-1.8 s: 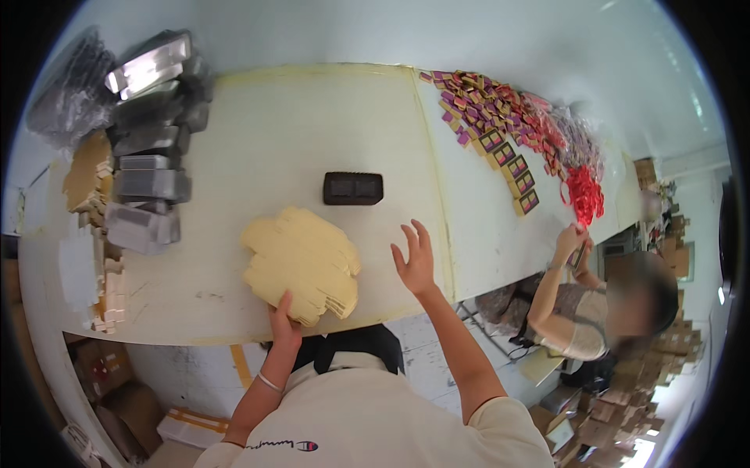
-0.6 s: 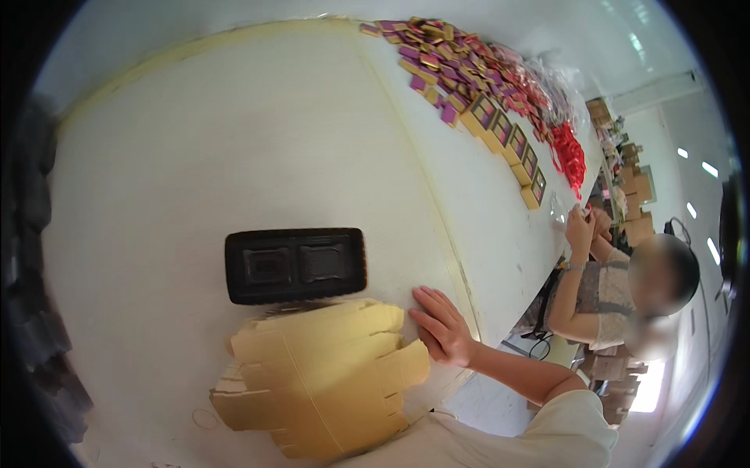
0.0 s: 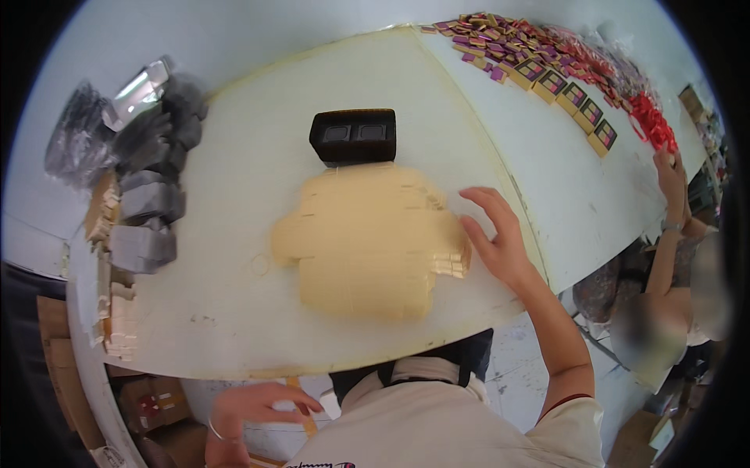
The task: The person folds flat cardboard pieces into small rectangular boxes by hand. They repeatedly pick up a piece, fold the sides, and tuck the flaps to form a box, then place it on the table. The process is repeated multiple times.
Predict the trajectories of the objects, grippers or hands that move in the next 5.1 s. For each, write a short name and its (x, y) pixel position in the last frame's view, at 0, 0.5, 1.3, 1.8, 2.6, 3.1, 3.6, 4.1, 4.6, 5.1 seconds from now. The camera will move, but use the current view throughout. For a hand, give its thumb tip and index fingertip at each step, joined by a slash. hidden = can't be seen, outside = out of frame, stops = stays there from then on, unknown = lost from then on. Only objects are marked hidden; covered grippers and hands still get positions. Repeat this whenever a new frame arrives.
stack of flat gold-and-white cardboard blanks: (368, 241) (359, 240) (379, 302) (393, 300) (408, 245) (368, 198) (367, 186) (372, 238) (371, 218) (368, 172)
left hand: (304, 415)/(316, 405) (314, 217)/(292, 186) (339, 272)/(310, 222) (324, 227)/(332, 216) (201, 290)/(201, 283) (257, 285)/(244, 259) (349, 267)/(352, 240) (357, 352)/(365, 349) (310, 291)/(324, 280) (389, 258)/(388, 217)
right hand: (459, 220)/(460, 194) (396, 206)/(407, 175) (416, 278)/(403, 233) (415, 258)/(411, 234) (469, 298)/(455, 290) (411, 252)/(386, 241) (421, 244)/(419, 224) (450, 305)/(448, 309) (452, 235)/(448, 242) (427, 223)/(424, 202)

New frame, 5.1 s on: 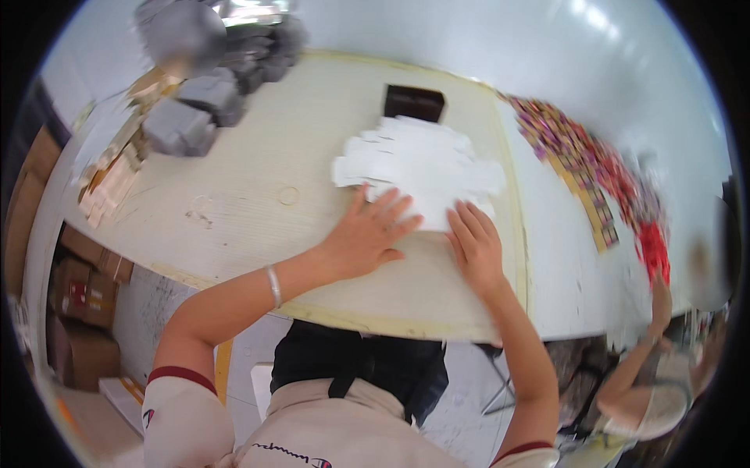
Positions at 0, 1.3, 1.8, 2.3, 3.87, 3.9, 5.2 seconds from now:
gold-and-white cardboard box blank: hidden (400, 259) (400, 264) (400, 269) (399, 267) (403, 266) (389, 271)
left hand: (399, 249)/(418, 211) (366, 298)/(373, 291) (371, 309)/(389, 295) (368, 318)/(391, 300) (381, 297)/(388, 288) (381, 294)/(390, 284) (370, 312)/(380, 293)
right hand: (446, 234)/(453, 214) (410, 306)/(411, 296) (427, 324)/(414, 301) (420, 326)/(414, 306) (414, 312)/(409, 300) (412, 311)/(406, 298) (410, 309)/(408, 290)

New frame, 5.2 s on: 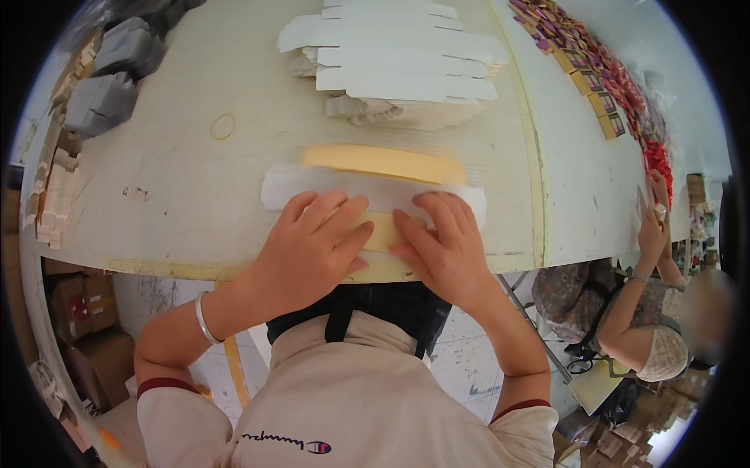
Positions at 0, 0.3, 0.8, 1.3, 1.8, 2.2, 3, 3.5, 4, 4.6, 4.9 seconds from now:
gold-and-white cardboard box blank: (375, 194) (376, 195) (386, 201) (392, 212) (408, 218) (420, 208) (462, 166) (406, 210) (414, 205) stops
left hand: (358, 250)/(368, 227) (353, 244)/(359, 234) (346, 180)/(368, 154) (360, 232)/(371, 217) (365, 270)/(362, 247) (398, 263)/(399, 251) (443, 202)/(437, 200) (405, 280)/(411, 267) (402, 268)/(404, 262) (392, 277)/(400, 268) (386, 272)/(385, 274)
right hand: (409, 239)/(403, 215) (409, 250)/(400, 230) (409, 242)/(399, 225) (368, 277)/(377, 267) (403, 277)/(418, 269) (403, 270)/(416, 258) (456, 243)/(456, 222) (428, 286)/(425, 279) (423, 271)/(429, 257) (422, 275)/(417, 262) (423, 279)/(421, 278)

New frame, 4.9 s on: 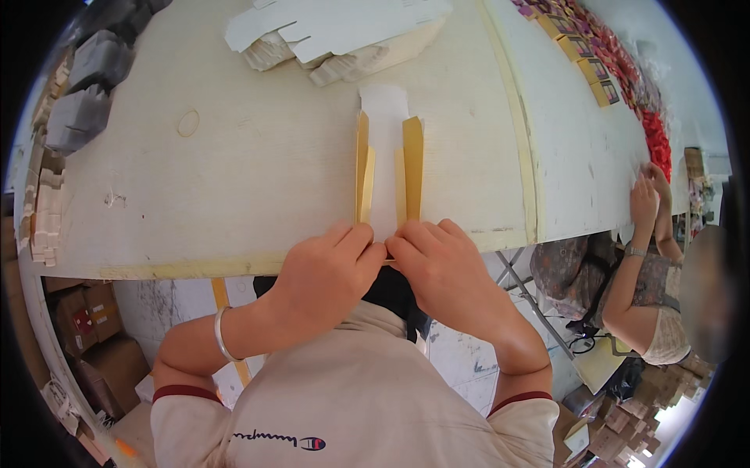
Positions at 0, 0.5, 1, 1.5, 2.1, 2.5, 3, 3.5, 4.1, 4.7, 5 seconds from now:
gold-and-white cardboard box blank: (387, 181) (400, 184) (408, 187) (389, 203) (344, 217) (360, 205) (351, 188) (348, 183) (341, 172) (342, 165) (341, 163)
left hand: (364, 257)/(362, 260) (359, 259)/(364, 250) (352, 251)/(359, 234) (304, 197)/(331, 180) (329, 273)/(333, 252) (337, 264)/(332, 257) (351, 247)/(362, 241) (351, 246)/(355, 242) (347, 243)/(338, 223) (347, 233)/(338, 203) (342, 239)/(343, 227)
right hand: (405, 263)/(401, 262) (409, 264)/(403, 251) (394, 266)/(394, 255) (431, 239)/(423, 218) (406, 267)/(368, 251) (393, 270)/(393, 257) (366, 252)/(365, 223) (387, 264)/(385, 258) (381, 241)/(376, 223) (385, 236)/(359, 210) (377, 238)/(363, 221)

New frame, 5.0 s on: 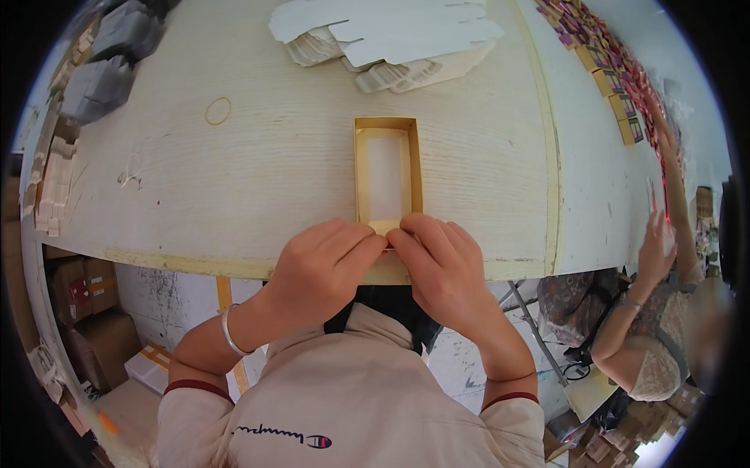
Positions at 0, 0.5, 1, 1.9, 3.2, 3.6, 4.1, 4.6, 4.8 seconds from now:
gold-and-white cardboard box blank: (387, 180) (395, 182) (399, 207) outside outside stops
gold-and-white cardboard box blank: hidden hidden hidden (382, 4) (396, 179) (393, 204) (391, 200) (392, 210) (388, 216)
left hand: (370, 253)/(374, 241) (366, 258)/(375, 247) (386, 275)/(386, 269) (379, 66)/(388, 47) (360, 237)/(371, 216) (368, 285)/(371, 248) (357, 246)/(364, 239) (345, 257)/(361, 246) (347, 186)/(356, 181)
right hand: (405, 254)/(395, 237) (410, 260)/(404, 253) (414, 276)/(410, 271) (514, 32)/outside (423, 232)/(431, 221) (409, 281)/(412, 247) (409, 251)/(409, 247) (423, 268)/(409, 244) (455, 264)/(441, 231)

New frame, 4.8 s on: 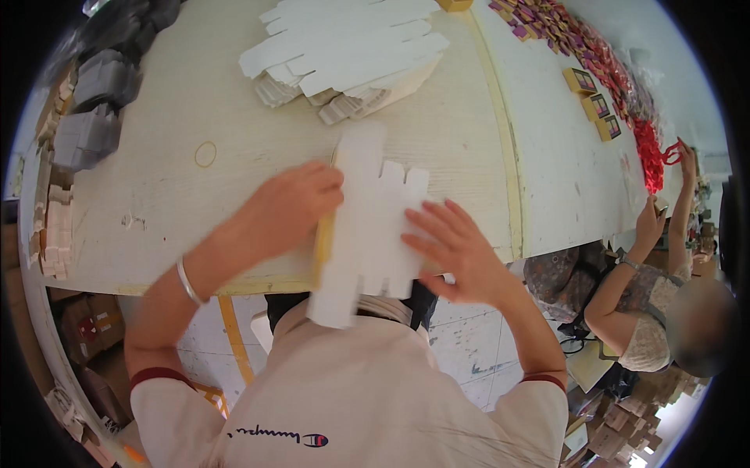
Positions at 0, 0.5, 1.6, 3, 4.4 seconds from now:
gold-and-white cardboard box blank: (361, 228) (371, 208) (346, 217) (367, 218) (377, 201)
left hand: (323, 207)/(330, 201) (333, 249)/(342, 221) (336, 272)/(338, 249) (338, 241)/(348, 231) (374, 253)/(380, 248)
right hand: (427, 262)/(410, 235) (359, 269)/(368, 258) (377, 263)/(377, 239) (377, 271)/(370, 253) (392, 262)/(393, 243)

